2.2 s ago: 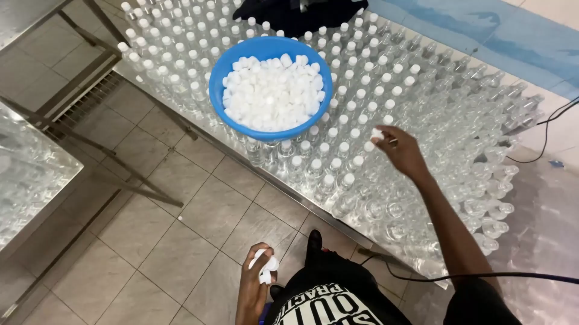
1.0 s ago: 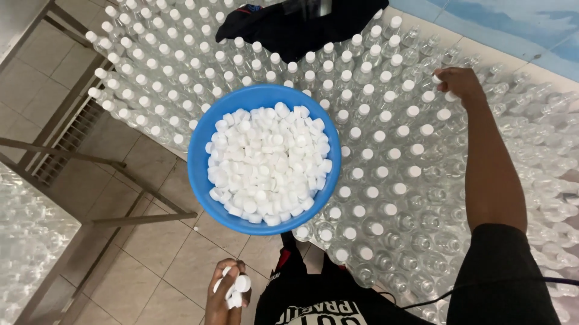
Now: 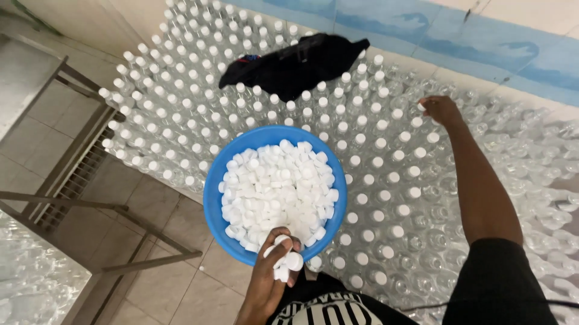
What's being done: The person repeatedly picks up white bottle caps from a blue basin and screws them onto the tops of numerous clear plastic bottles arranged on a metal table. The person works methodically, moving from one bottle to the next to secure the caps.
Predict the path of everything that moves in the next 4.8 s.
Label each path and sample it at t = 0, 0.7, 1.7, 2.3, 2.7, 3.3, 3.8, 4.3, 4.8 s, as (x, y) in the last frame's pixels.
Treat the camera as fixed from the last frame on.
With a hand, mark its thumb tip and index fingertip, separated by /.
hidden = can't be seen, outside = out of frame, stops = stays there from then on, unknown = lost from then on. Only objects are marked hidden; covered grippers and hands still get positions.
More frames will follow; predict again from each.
handful of white bottle caps: (286, 259) (300, 245) (264, 265) (281, 272) (273, 253) (270, 256) (282, 247) (286, 240) (289, 245)
white bottle cap: hidden hidden hidden (298, 252) (429, 153) (408, 94) stops
left hand: (290, 238)/(290, 235) (305, 225)/(305, 225) (258, 250)/(272, 243) (274, 250)/(299, 250) (278, 229)/(293, 228) (265, 234)/(277, 236) (281, 225)/(290, 228) (286, 221)/(290, 215) (280, 219)/(285, 236)
right hand: (422, 99)/(422, 103) (422, 105)/(419, 103) (350, 188)/(333, 175) (306, 263)/(292, 244) (423, 157)/(431, 139) (400, 95)/(407, 89) (402, 89)/(406, 93) (404, 94)/(404, 92) (379, 101)/(380, 98)

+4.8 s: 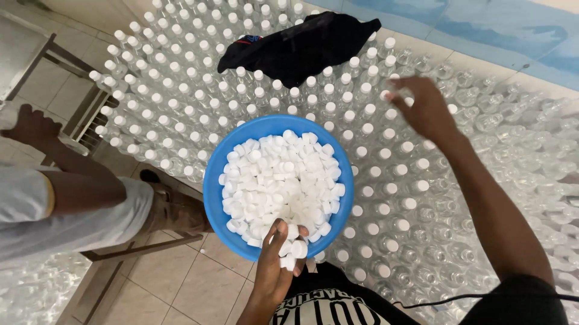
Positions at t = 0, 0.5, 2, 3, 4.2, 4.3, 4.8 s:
handful of white bottle caps: (292, 248) (319, 240) (294, 235) (307, 239) (270, 244) (270, 244) (280, 231)
white bottle cap: hidden hidden hidden (324, 233) (456, 79) stops
left hand: (283, 222)/(288, 238) (315, 217)/(320, 211) (300, 219)/(300, 215) (316, 224)/(314, 219) (262, 218)/(273, 219) (260, 219)/(274, 219) (274, 205)/(286, 211)
right hand: (389, 95)/(389, 91) (326, 247)/(322, 219) (410, 61)/(407, 64) (326, 244)/(316, 213) (448, 80)/(458, 71) (449, 82)/(455, 74) (454, 74)/(455, 74)

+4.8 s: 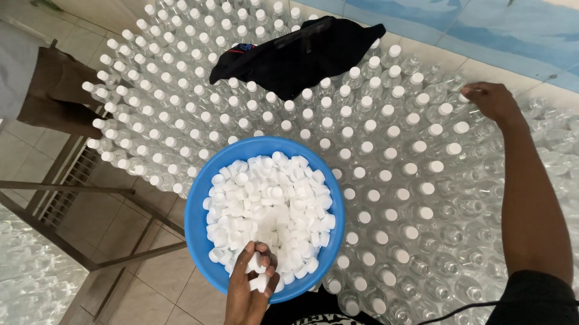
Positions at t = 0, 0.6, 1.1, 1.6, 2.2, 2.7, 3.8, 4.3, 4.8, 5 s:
handful of white bottle caps: (257, 273) (270, 276) (301, 288) (293, 286) (267, 291) (269, 288) (276, 297) (307, 309) (269, 275) (271, 270)
white bottle cap: hidden hidden (316, 272) (370, 184) (443, 84) stops
white bottle cap: hidden hidden hidden hidden hidden hidden hidden (324, 272) (465, 79) (437, 54)
left hand: (251, 242)/(265, 249) (272, 250)/(275, 229) (313, 268)/(315, 233) (303, 259)/(319, 257) (258, 255)/(267, 281) (263, 250)/(268, 278) (269, 262)/(301, 251) (309, 265)/(353, 278) (272, 262)/(276, 249) (272, 255)/(274, 245)
right hand: (463, 90)/(465, 89) (463, 93)/(468, 95) (348, 268)/(329, 231) (376, 200)/(375, 175) (434, 89)/(441, 79) (443, 85)/(444, 83) (386, 133)/(384, 121) (322, 284)/(314, 257) (453, 81)/(464, 72) (428, 60)/(434, 47)

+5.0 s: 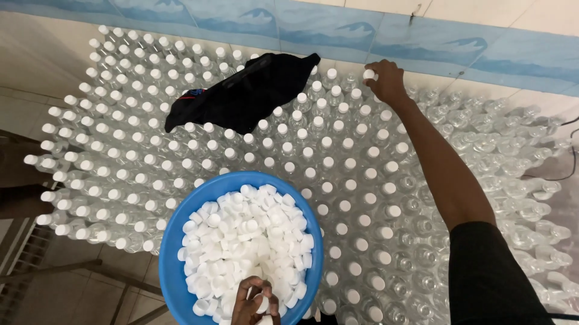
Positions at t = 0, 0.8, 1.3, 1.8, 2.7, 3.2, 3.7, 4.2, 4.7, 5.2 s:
handful of white bottle caps: (264, 311) (271, 303) (270, 302) (275, 314) outside (270, 295) (274, 300) (284, 290) (286, 288) (297, 294)
white bottle cap: (368, 74) (351, 74) stops
white bottle cap: hidden hidden hidden hidden (339, 317) (385, 202) (381, 85) (371, 78) stops
white bottle cap: hidden hidden hidden hidden hidden hidden hidden (282, 285) (282, 282) (297, 286)
left hand: (262, 295)/(262, 283) (264, 285)/(275, 281) (264, 288)/(274, 283) (279, 293)/(284, 277) (326, 319)/(325, 273) (261, 288)/(261, 275) (265, 287)/(271, 269) (290, 288)/(290, 269) (288, 286)/(290, 265) (300, 293)/(300, 271)
right hand: (363, 79)/(365, 68) (345, 76)/(347, 70) (349, 75)/(346, 75) (345, 76)/(357, 61) (335, 324)/(328, 305) (384, 210)/(376, 190) (370, 85)/(377, 82) (367, 75)/(369, 79) (375, 79)/(369, 78) (336, 124)/(331, 111)

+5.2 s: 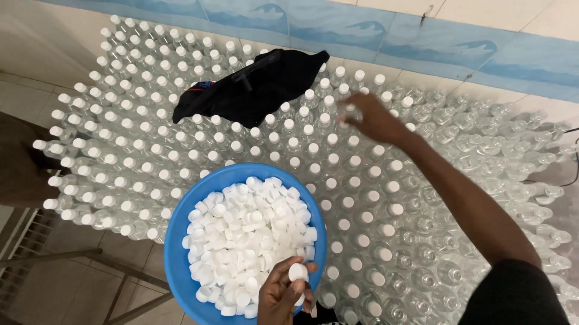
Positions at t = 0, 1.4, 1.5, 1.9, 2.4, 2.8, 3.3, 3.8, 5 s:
handful of white bottle caps: (298, 280) (274, 270) (275, 268) (282, 264) (298, 268) hidden hidden hidden hidden
white bottle cap: (298, 272) (398, 81) (399, 79) (398, 84) stops
white bottle cap: hidden hidden hidden hidden (302, 265) (329, 269) (384, 151) (423, 85) (418, 95)
left hand: (300, 278)/(301, 259) (278, 273)/(269, 254) (279, 270)/(270, 252) (288, 265)/(279, 247) (297, 263)/(290, 247) (333, 264)/(322, 257) (318, 262)/(314, 240) (280, 266)/(276, 251) (228, 258)/(207, 236)
right hand: (341, 118)/(337, 105) (391, 84)/(397, 77) (389, 78)/(399, 80) (397, 82)/(395, 81) (393, 74)/(398, 64) (330, 290)/(326, 259) (380, 160)/(378, 144) (412, 91)/(420, 82) (412, 80)/(422, 69)

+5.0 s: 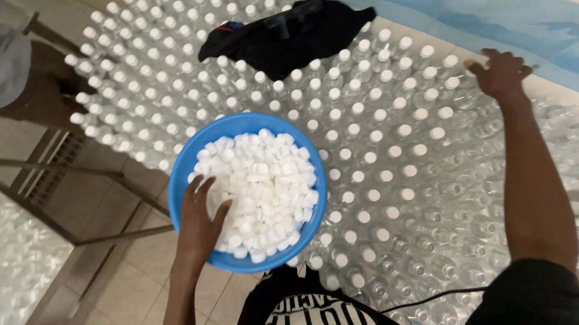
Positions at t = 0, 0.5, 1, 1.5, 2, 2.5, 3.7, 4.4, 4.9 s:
handful of white bottle caps: hidden hidden hidden hidden (221, 172) (210, 183) (299, 300) (266, 301) (287, 306)
white bottle cap: hidden hidden hidden hidden hidden hidden (308, 307) outside (360, 308)
left hand: (229, 202)/(213, 177) (241, 210)/(225, 166) (247, 234)/(240, 186) (260, 210)/(253, 180) (229, 178)/(227, 164) (208, 161)/(207, 156) (309, 279)/(317, 265) (277, 285)/(284, 276) (295, 289)/(300, 282)
right hand: (466, 60)/(482, 49) (466, 291)/(468, 243) outside outside outside outside outside/(312, 300) outside (354, 310)/(363, 298)

